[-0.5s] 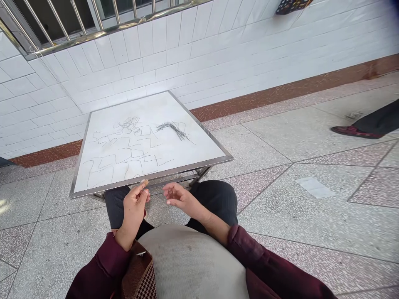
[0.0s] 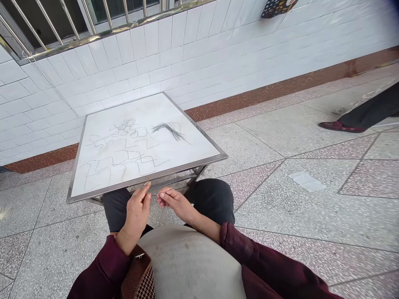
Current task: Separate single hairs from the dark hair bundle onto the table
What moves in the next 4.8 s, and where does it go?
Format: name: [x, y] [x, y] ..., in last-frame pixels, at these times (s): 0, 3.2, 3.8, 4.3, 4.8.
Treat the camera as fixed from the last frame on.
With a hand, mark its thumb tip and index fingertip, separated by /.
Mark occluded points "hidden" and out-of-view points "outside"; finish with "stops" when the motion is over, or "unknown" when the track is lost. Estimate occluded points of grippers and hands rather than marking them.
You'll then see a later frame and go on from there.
left hand: [149, 194]/[151, 183] [132, 202]/[133, 201] [130, 200]/[133, 200] [134, 198]/[138, 199] [135, 198]/[137, 201]
right hand: [161, 194]/[158, 197] [195, 187]/[195, 184] [180, 146]/[178, 146] [182, 128]/[185, 127] [194, 127]/[195, 129]

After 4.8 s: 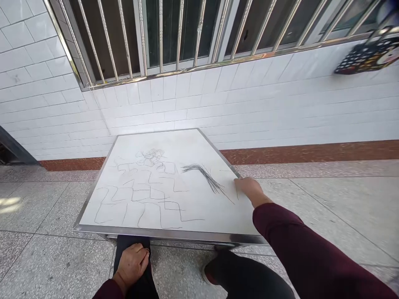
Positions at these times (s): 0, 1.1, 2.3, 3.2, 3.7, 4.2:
thin dark strand: [236, 190] [185, 270] [183, 285] [183, 292] [188, 298] outside
left hand: [146, 252]/[148, 257] [172, 270]/[177, 254] [175, 283]/[177, 257] outside/[186, 273] outside/[187, 277] outside/[180, 283]
right hand: [240, 181]/[240, 183] [197, 284]/[192, 272] [199, 288]/[185, 268] outside/[185, 293] outside outside

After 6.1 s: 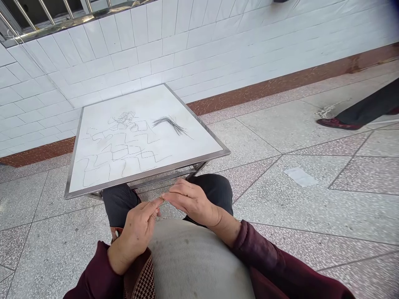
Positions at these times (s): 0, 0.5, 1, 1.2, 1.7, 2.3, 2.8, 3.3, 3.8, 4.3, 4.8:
thin dark strand: [161, 200] [161, 204] [161, 203] [161, 202] [155, 203] [153, 191] [158, 199] [163, 198] [166, 182] [170, 191] [167, 187]
left hand: [156, 210]/[165, 198] [155, 210]/[165, 197] [155, 211]/[165, 198] [156, 212]/[166, 200] [148, 203]/[150, 186] [136, 189]/[141, 181] [156, 209]/[158, 186] [157, 211]/[165, 190] [149, 183]/[154, 162] [167, 191]/[176, 175] [155, 188]/[160, 172]
right hand: [169, 198]/[162, 196] [165, 205]/[159, 191] [164, 202]/[160, 193] [165, 202]/[161, 196] [164, 206]/[158, 199] [166, 190]/[160, 192] [168, 201]/[161, 200] [178, 198]/[169, 199] [182, 182]/[176, 182] [176, 191]/[170, 192] [180, 188]/[176, 189]

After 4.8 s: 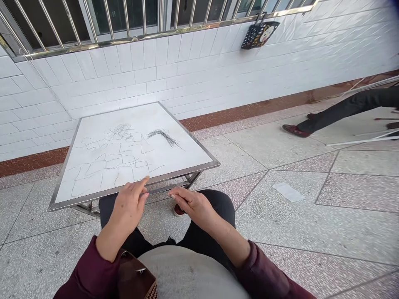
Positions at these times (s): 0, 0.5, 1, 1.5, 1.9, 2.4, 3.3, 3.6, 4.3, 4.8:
thin dark strand: [160, 194] [160, 199] [163, 196] [163, 196] [158, 195] [158, 195] [160, 202] [161, 201] [154, 199] [149, 199]
left hand: [148, 194]/[153, 178] [153, 199]/[159, 183] [156, 199]/[163, 184] [156, 199]/[163, 183] [153, 198]/[157, 182] [144, 189]/[148, 181] [156, 201]/[157, 187] [155, 198]/[157, 185] [151, 194]/[150, 182] [148, 191]/[148, 182]
right hand: [173, 195]/[169, 197] [168, 199]/[163, 199] [169, 197]/[166, 199] [167, 194]/[165, 197] [165, 195]/[160, 195] [167, 195]/[164, 194] [162, 202]/[164, 205] [162, 201]/[163, 207] [156, 207]/[153, 201] [153, 208]/[148, 201]

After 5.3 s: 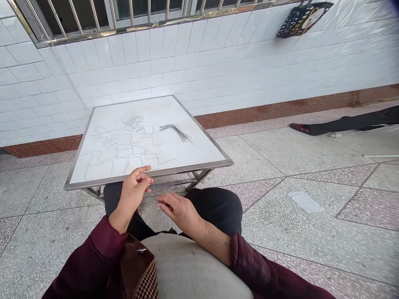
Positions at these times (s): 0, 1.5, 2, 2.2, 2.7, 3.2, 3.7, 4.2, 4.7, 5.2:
thin dark strand: [154, 191] [155, 196] [156, 201] [157, 202] [156, 204] [153, 203] [158, 195] [165, 190] [163, 194] [162, 197]
left hand: [151, 178]/[151, 169] [152, 186]/[154, 178] [156, 191]/[159, 183] [155, 190]/[158, 182] [158, 191]/[160, 184] [145, 176]/[142, 170] [152, 180]/[151, 174] [130, 169]/[130, 161] [164, 190]/[163, 184] [162, 191]/[162, 187]
right hand: [158, 203]/[157, 203] [166, 211]/[155, 209] [165, 215]/[153, 211] [165, 217]/[157, 218] [165, 217]/[154, 216] [162, 226]/[158, 221] [168, 198]/[164, 201] [174, 193]/[170, 196] [169, 194]/[164, 197] [170, 196]/[165, 195]

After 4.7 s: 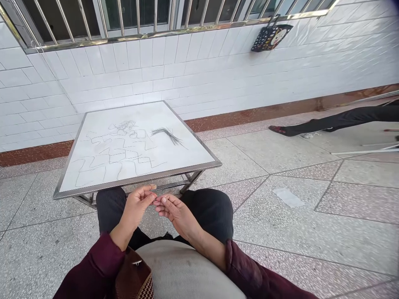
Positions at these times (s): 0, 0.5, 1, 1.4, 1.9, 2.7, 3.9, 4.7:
thin dark strand: [156, 198] [155, 201] [157, 199] [157, 193] [150, 193] [151, 160] [155, 164] [155, 164]
left hand: [157, 194]/[156, 187] [155, 194]/[155, 190] [154, 195]/[155, 191] [152, 196]/[154, 191] [150, 192]/[152, 189] [151, 168]/[150, 161] [156, 193]/[159, 196] [159, 196]/[162, 199]
right hand: [162, 197]/[158, 200] [163, 199]/[158, 199] [169, 196]/[162, 197] [166, 198]/[164, 193] [153, 203]/[148, 203] [155, 163]/[151, 162] [173, 145]/[171, 146] [180, 142]/[179, 143]

